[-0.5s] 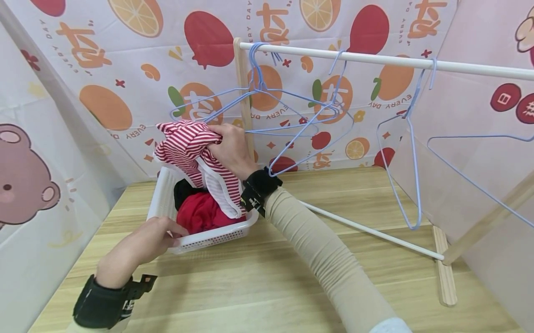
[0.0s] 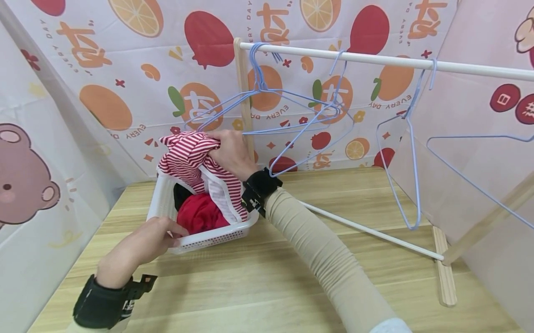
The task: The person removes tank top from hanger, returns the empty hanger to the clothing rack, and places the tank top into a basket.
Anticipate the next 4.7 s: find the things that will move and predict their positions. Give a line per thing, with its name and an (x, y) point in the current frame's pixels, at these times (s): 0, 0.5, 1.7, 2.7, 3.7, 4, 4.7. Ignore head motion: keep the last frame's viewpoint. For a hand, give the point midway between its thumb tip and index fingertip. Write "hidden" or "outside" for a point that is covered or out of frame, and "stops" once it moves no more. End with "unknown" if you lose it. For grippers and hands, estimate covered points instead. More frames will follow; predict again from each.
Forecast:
red and white striped tank top: (199, 166) (202, 172) (204, 181) (204, 184) stops
right hand: (193, 142) (196, 149) (197, 159) (197, 172) (195, 176) stops

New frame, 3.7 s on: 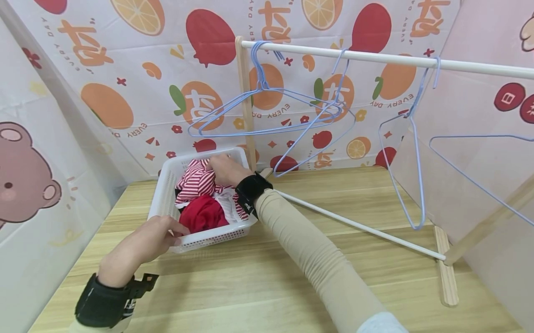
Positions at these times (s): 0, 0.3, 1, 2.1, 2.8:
right hand: (196, 175) (196, 176) (195, 177) (197, 188) unknown

